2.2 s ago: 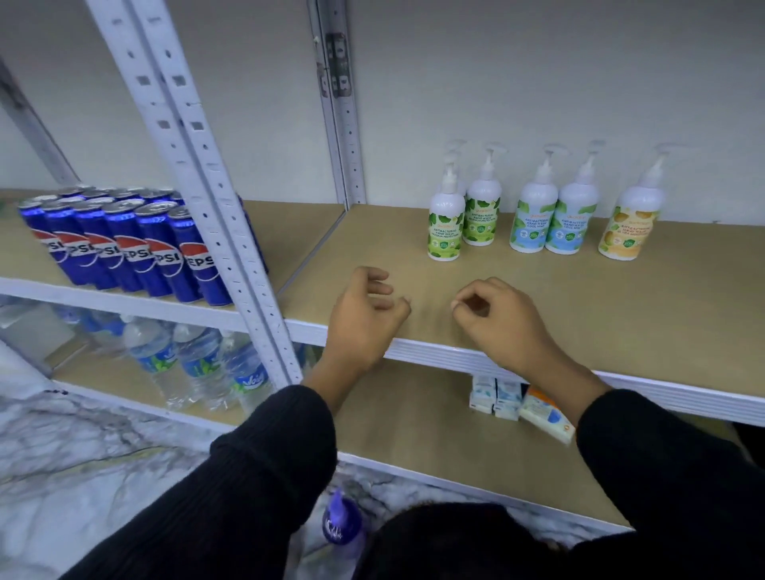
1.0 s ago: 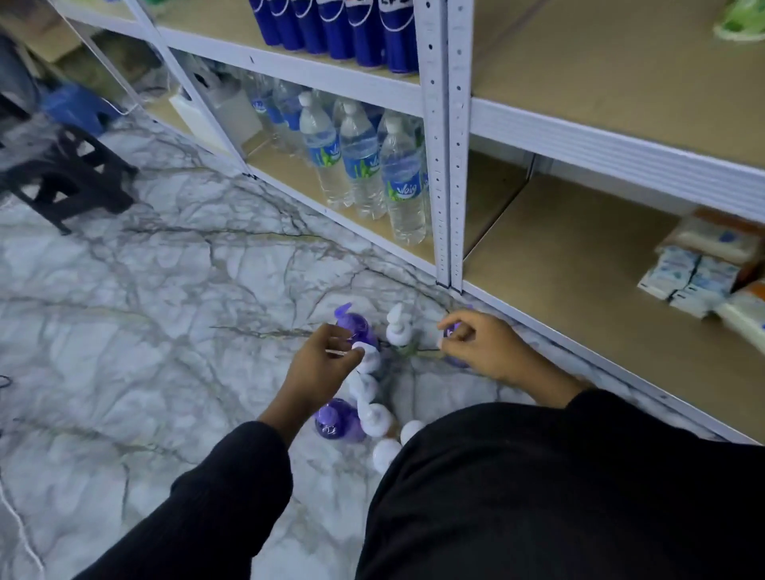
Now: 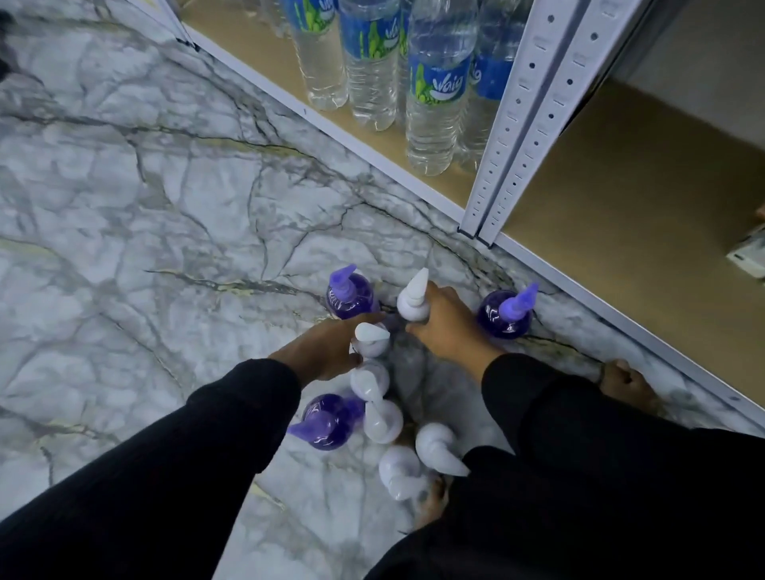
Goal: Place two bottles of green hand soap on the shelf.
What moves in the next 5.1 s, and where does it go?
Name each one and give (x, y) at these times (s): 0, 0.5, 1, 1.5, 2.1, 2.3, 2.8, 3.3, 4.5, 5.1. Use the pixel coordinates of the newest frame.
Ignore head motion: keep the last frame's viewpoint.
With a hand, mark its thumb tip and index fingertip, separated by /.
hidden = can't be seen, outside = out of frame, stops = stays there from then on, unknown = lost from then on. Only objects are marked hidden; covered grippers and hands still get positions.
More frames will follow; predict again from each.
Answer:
green-label hand soap pump bottle: (414, 304) (425, 318) (710, 265) hidden hidden hidden hidden hidden hidden hidden
blue-label hand soap pump bottle: (371, 341) (369, 335) (568, 228) hidden hidden hidden hidden hidden hidden hidden
left hand: (362, 354)/(382, 310) (367, 360)/(381, 319) (547, 275)/(591, 128) unknown
right hand: (407, 327)/(414, 289) (412, 345)/(424, 309) (670, 296)/(761, 194) unknown

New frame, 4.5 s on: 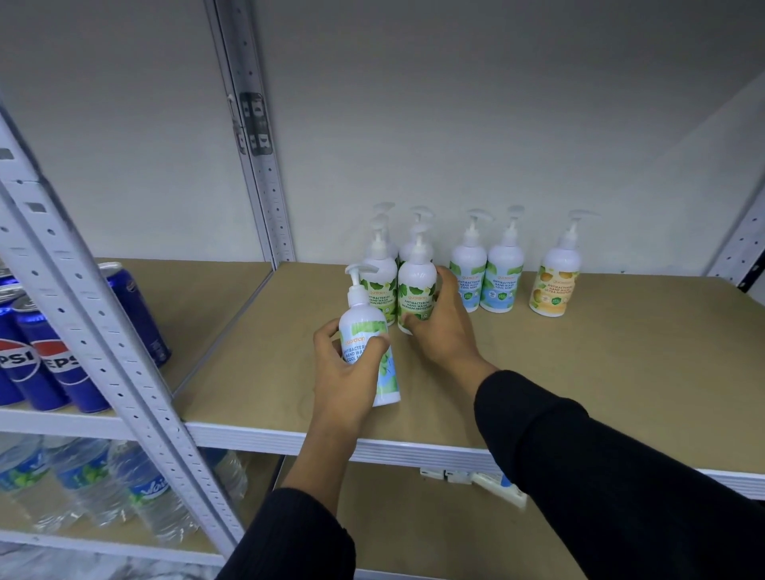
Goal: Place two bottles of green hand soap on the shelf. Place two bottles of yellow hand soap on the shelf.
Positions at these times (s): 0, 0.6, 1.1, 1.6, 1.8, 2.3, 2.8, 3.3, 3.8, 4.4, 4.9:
blue-label hand soap pump bottle: (367, 347) (368, 346) (382, 345) (464, 334) (473, 334) (468, 332) (470, 299) (468, 292) stops
left hand: (383, 336)/(353, 319) (383, 337)/(356, 319) (396, 331)/(367, 316) (493, 341)/(458, 301) (505, 341)/(465, 302) (492, 366)/(457, 331) (488, 329)/(457, 306) (484, 322)/(459, 303) (487, 325)/(464, 305) (459, 426)/(441, 398) outside/(376, 575)
right hand: (403, 316)/(427, 272) (404, 311)/(426, 266) (460, 343)/(466, 331) (526, 357)/(526, 350) (527, 356)/(527, 350) (528, 357)/(528, 350) (524, 354)/(527, 351) (524, 353)/(528, 351) (524, 354)/(528, 350) (496, 430)/(491, 425) outside/(426, 578)

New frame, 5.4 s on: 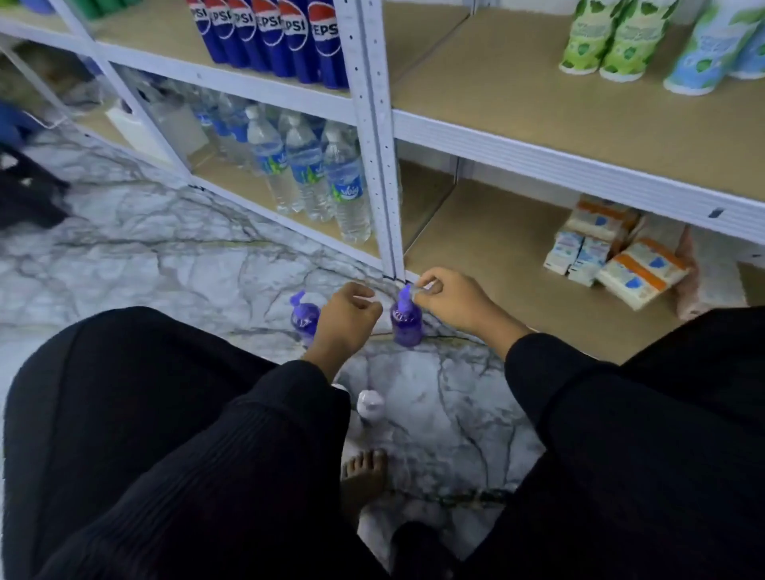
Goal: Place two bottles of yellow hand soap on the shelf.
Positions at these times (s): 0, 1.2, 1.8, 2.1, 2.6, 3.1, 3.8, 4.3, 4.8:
blue-label hand soap pump bottle: hidden (328, 369) (351, 327) (384, 271) (529, 132) (677, 52) outside outside outside
yellow-label hand soap pump bottle: (371, 404) (366, 398) (386, 348) (422, 288) (659, 87) outside outside outside outside
left hand: (379, 304)/(376, 298) (319, 378)/(338, 369) (340, 345)/(356, 326) (373, 290)/(388, 267) (538, 141)/(543, 104) (719, 11)/(671, 8) outside outside outside
right hand: (415, 299)/(415, 291) (371, 415)/(362, 393) (391, 379)/(391, 347) (419, 309)/(431, 272) (612, 105)/(641, 73) outside outside outside outside

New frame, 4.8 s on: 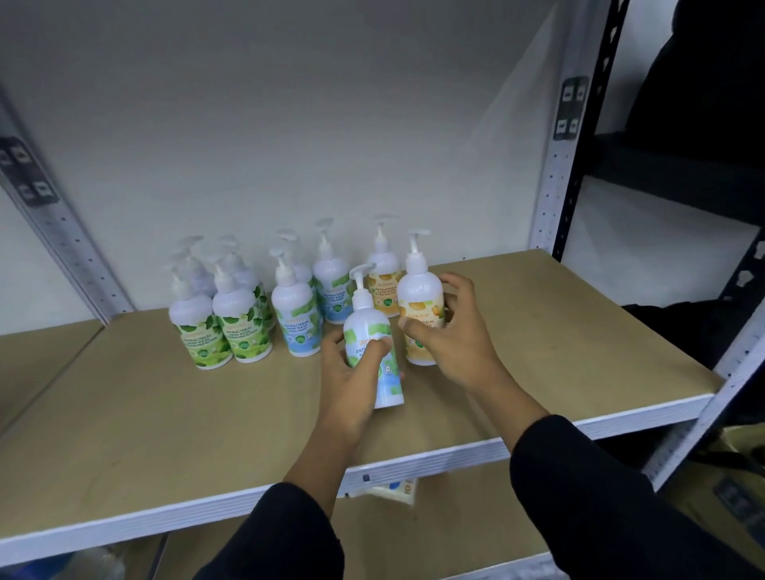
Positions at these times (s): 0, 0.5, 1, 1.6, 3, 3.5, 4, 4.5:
blue-label hand soap pump bottle: (372, 350) (370, 349) (369, 349) (368, 348) (344, 336) (335, 316) (335, 307) (333, 303)
yellow-label hand soap pump bottle: (421, 311) (431, 316) (420, 287) (420, 274) stops
left hand: (386, 341)/(361, 330) (385, 339)/(359, 325) (382, 337)/(357, 328) (382, 339)/(356, 323) (375, 366)/(328, 339) (356, 347)/(325, 332) (350, 332)/(323, 331) (350, 329)/(324, 329)
right hand: (404, 323)/(432, 280) (414, 350)/(446, 294) (409, 312)/(430, 274) (409, 299)/(429, 261) (392, 356)/(398, 345) stops

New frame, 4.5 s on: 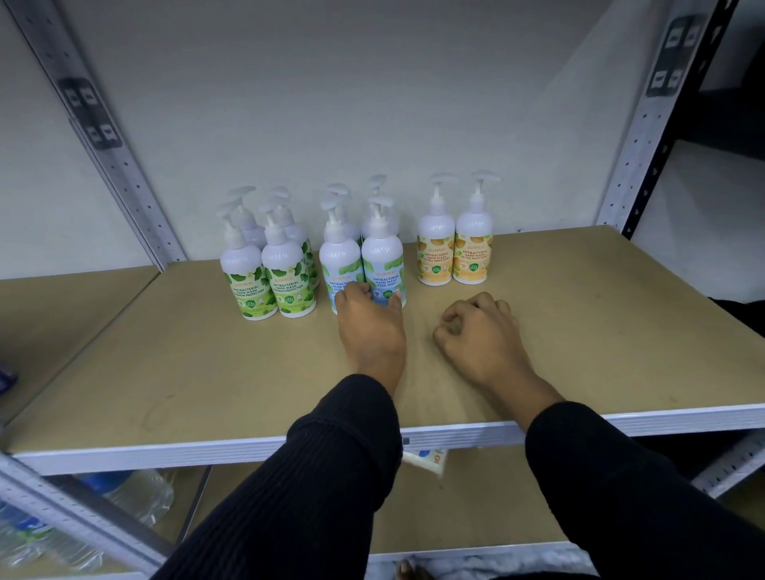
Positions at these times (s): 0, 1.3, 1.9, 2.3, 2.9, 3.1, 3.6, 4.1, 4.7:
yellow-label hand soap pump bottle: hidden hidden outside outside outside outside outside outside (311, 473)
yellow-label hand soap pump bottle: hidden hidden outside outside outside outside outside outside (431, 509)
left hand: (396, 293)/(369, 290) outside outside outside outside outside outside outside (323, 446)/(305, 406)
right hand: (441, 323)/(443, 314) outside outside outside outside outside outside outside (406, 467)/(437, 418)

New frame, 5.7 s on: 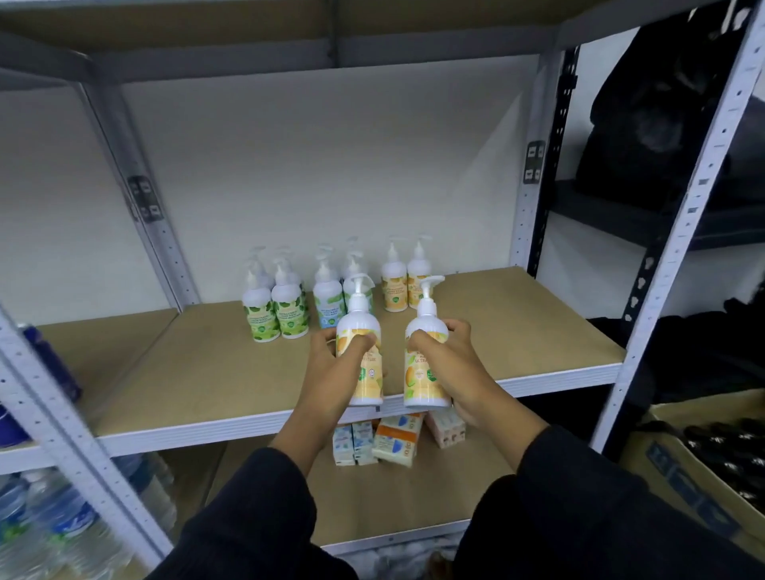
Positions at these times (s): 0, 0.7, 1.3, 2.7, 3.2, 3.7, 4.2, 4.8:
yellow-label hand soap pump bottle: (360, 352) (388, 317) (390, 319) (397, 312) (401, 306) (401, 295) stops
yellow-label hand soap pump bottle: (426, 354) (424, 307) (427, 302) (426, 292) stops
left hand: (371, 336)/(350, 331) (398, 307)/(378, 300) (401, 310)/(379, 302) (409, 317)/(385, 298) (415, 330)/(387, 303) (410, 321)/(393, 307) (406, 317)/(391, 309) (364, 373)/(352, 356)
right hand: (407, 338)/(430, 323) (414, 313)/(430, 282) (418, 324)/(435, 286) (435, 329)/(442, 318) (436, 332)/(440, 326) (435, 330)/(440, 326) (436, 329)/(440, 326) (374, 369)/(369, 365)

